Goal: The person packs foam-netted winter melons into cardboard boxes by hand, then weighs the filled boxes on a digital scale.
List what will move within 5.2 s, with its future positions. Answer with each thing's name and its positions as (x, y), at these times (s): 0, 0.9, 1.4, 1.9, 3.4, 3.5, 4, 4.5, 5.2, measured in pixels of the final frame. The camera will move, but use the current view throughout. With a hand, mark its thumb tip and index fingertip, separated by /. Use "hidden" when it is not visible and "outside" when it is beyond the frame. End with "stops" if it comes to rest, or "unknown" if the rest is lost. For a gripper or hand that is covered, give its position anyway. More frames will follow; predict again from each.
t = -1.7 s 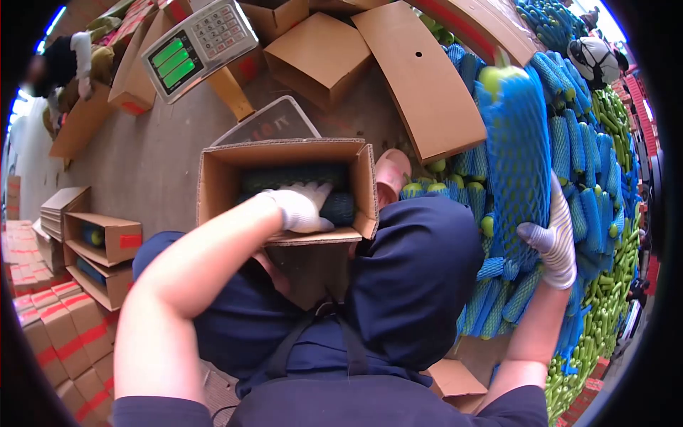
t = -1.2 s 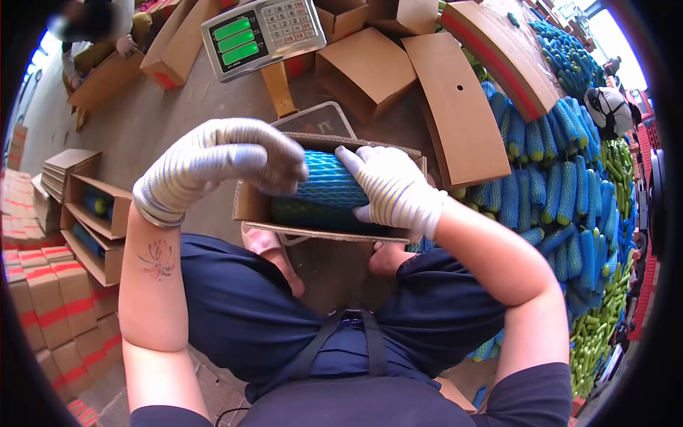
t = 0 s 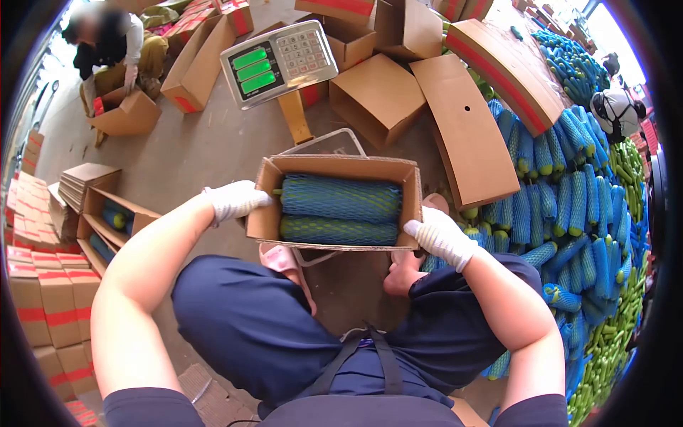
short cardboard box: (336, 203) (175, 254) (181, 236) (147, 160) (137, 154) stops
long cardboard box with a hole: (465, 130) (465, 130) (465, 130) (465, 130) (334, 168) (322, 176) (304, 213) (332, 197) (331, 194)
winter melon in blue foam net: hidden hidden hidden hidden (466, 263) (472, 272) (382, 166) (378, 208) (378, 208)
winter melon in blue foam net: hidden hidden hidden hidden (454, 266) (454, 266) (454, 266) (454, 266) (490, 257)
left hand: (269, 204)/(262, 212) (200, 291)/(203, 290) (206, 278)/(210, 279) (137, 174)/(139, 175) (328, 228)/(332, 216) (318, 229)/(324, 217) (310, 233)/(326, 225) (304, 231)/(320, 221) (416, 221)/(419, 178)
right hand: (407, 225)/(407, 222) (457, 189)/(450, 168) (441, 190)/(431, 167) (461, 189)/(465, 166) (463, 285)/(488, 263) (473, 281)/(488, 261) (424, 199)/(414, 157) (474, 202)/(478, 187) (488, 257)/(484, 241)

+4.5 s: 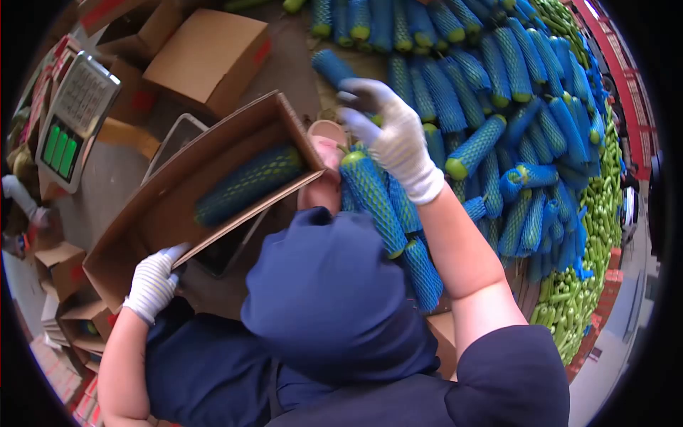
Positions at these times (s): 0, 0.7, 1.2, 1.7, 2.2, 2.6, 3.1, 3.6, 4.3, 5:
winter melon in blue foam net: (374, 203) (406, 195) (90, 189) (169, 215) (162, 247) stops
winter melon in blue foam net: hidden hidden (400, 190) (401, 166) (400, 150) (199, 194) (208, 194) stops
winter melon in blue foam net: (422, 272) (422, 272) (422, 272) hidden hidden hidden hidden hidden (418, 275) (275, 154)
left hand: (179, 271)/(187, 249) (222, 252)/(201, 182) (119, 229)/(88, 154) (175, 243)/(159, 205) (166, 268)/(158, 237) (185, 313)/(164, 282) (178, 303)/(156, 264) (196, 279)/(182, 234) (172, 252)/(180, 239) (142, 292)/(130, 260)
right hand: (335, 138)/(338, 108) (402, 195)/(394, 167) (390, 150)/(411, 109) (391, 195)/(420, 172) (412, 193)/(397, 137) (221, 202)/(199, 178) (385, 150)/(397, 127) (386, 211)/(398, 195) (412, 274)/(429, 250) (337, 210)/(305, 121)

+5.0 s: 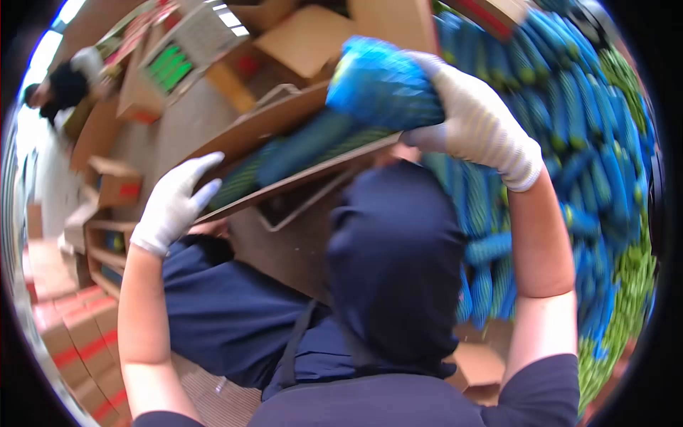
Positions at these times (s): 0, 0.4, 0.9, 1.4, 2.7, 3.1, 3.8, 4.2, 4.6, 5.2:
long cardboard box with a hole: (288, 155) (288, 155) (290, 146) (291, 147) (306, 156) (308, 157) (275, 181) (201, 259) (216, 260) (206, 227)
winter melon in blue foam net: (384, 85) (214, 177) (206, 181) (223, 168) (211, 171) (246, 168) (200, 305) stops
left hand: (213, 185)/(215, 158) (144, 150)/(145, 133) (147, 161)/(134, 151) (224, 180)/(217, 157) (178, 196)/(184, 172) (209, 187)/(208, 173) (171, 255)/(174, 255) (218, 360)/(222, 364) (210, 345)/(215, 345) (201, 309)/(195, 310)
right hand: (414, 139)/(404, 77) (216, 189)/(197, 174) (377, 91)/(387, 65) (398, 101)/(411, 77) (401, 115)/(408, 114) (398, 108)/(403, 108) (352, 105)/(362, 104) (168, 181)/(170, 175) (246, 154)/(239, 141) (323, 127)/(308, 106)

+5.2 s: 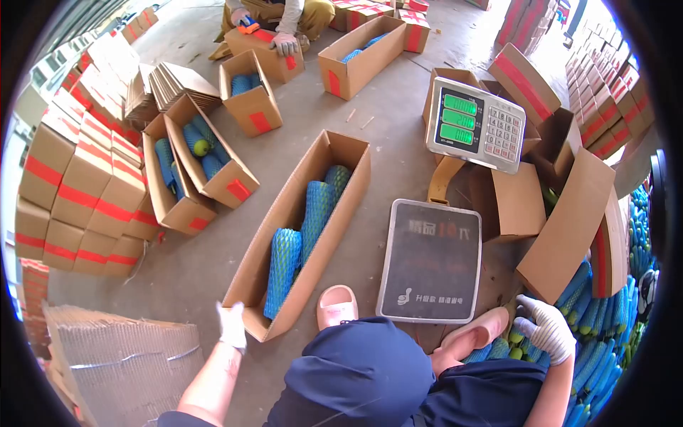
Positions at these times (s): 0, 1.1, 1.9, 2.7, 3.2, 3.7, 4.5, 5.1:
long cardboard box with a hole: (302, 233) (242, 302) (210, 298) hidden hidden hidden hidden hidden
long cardboard box with red tape: (568, 224) (568, 224) (568, 224) (568, 224) (558, 236) (555, 284) (462, 317) (480, 318)
long cardboard box with red tape: hidden hidden hidden (630, 205) (630, 205) (630, 205) (630, 205) (540, 260)
left hand: (243, 304)/(231, 294) (215, 338)/(214, 341) (193, 293)/(176, 280) (502, 384)/(518, 351) (542, 266)/(538, 243) (556, 289)/(559, 279) (448, 320)/(473, 292) (513, 202)/(510, 184)
right hand: (522, 324)/(524, 299) (522, 333)/(523, 309) (564, 334)/(569, 316) (535, 329)/(547, 323) (557, 288)/(561, 288) (524, 356)/(528, 348) (478, 369)/(489, 371) (472, 370)/(489, 369)

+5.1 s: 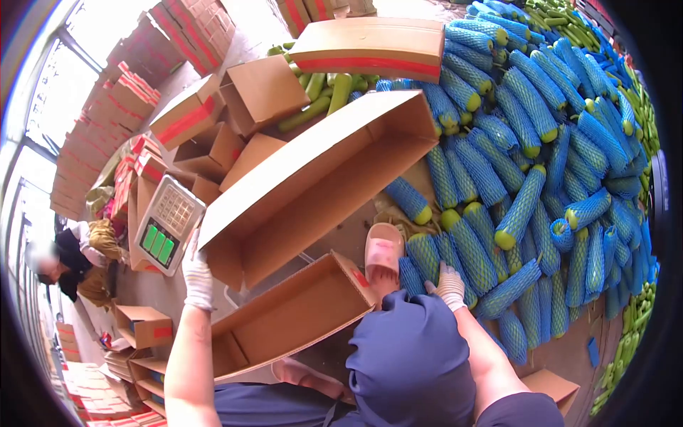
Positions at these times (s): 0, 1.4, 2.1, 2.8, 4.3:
long cardboard box with red tape: (315, 184) (289, 107) stops
winter melon in blue foam net: (425, 259) (425, 259) (424, 275) (246, 210) (318, 304)
left hand: (201, 242)/(199, 228) (288, 322)/(286, 299) (272, 315)/(275, 296) (265, 314)/(210, 231) (293, 349)/(295, 325)
right hand: (426, 286)/(444, 261) (414, 275)/(440, 261) (409, 275)/(437, 261) (276, 288)/(256, 204) (411, 296)/(429, 276)

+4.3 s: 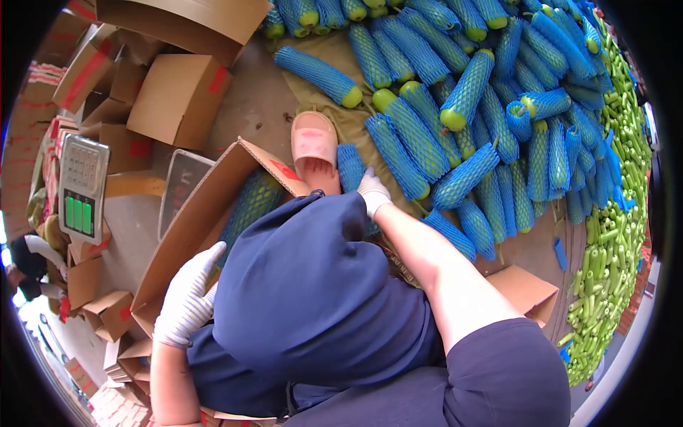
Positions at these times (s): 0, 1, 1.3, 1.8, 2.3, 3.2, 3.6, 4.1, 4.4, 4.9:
long cardboard box with red tape: (208, 230) (208, 230) (208, 230) (208, 230) (207, 249) (200, 205) (205, 200) (191, 200) stops
winter melon in blue foam net: (354, 179) (178, 268) (189, 275) (191, 273) (191, 273) (191, 273) (191, 273) (191, 273) (191, 273) hidden
winter melon in blue foam net: (397, 157) (397, 157) (397, 157) (381, 162) (389, 146) (380, 171) (391, 177) (127, 107) (145, 218) (173, 249)
left hand: (226, 281)/(221, 250) (178, 310)/(159, 263) (188, 309)/(172, 274) (176, 299)/(168, 272) (217, 315)/(195, 278) (205, 254)/(205, 240) (204, 256)/(195, 229) (129, 156)/(130, 100) (145, 271)/(127, 224) (154, 271)/(148, 253)
right hand: (354, 190)/(370, 166) (331, 135)/(331, 109) (399, 167)/(415, 145) (375, 164)/(396, 144) (334, 173)/(331, 162) (379, 193)/(391, 184) (392, 179)/(382, 177) (136, 103)/(141, 67) (415, 158)/(410, 141) (424, 237)/(439, 208)

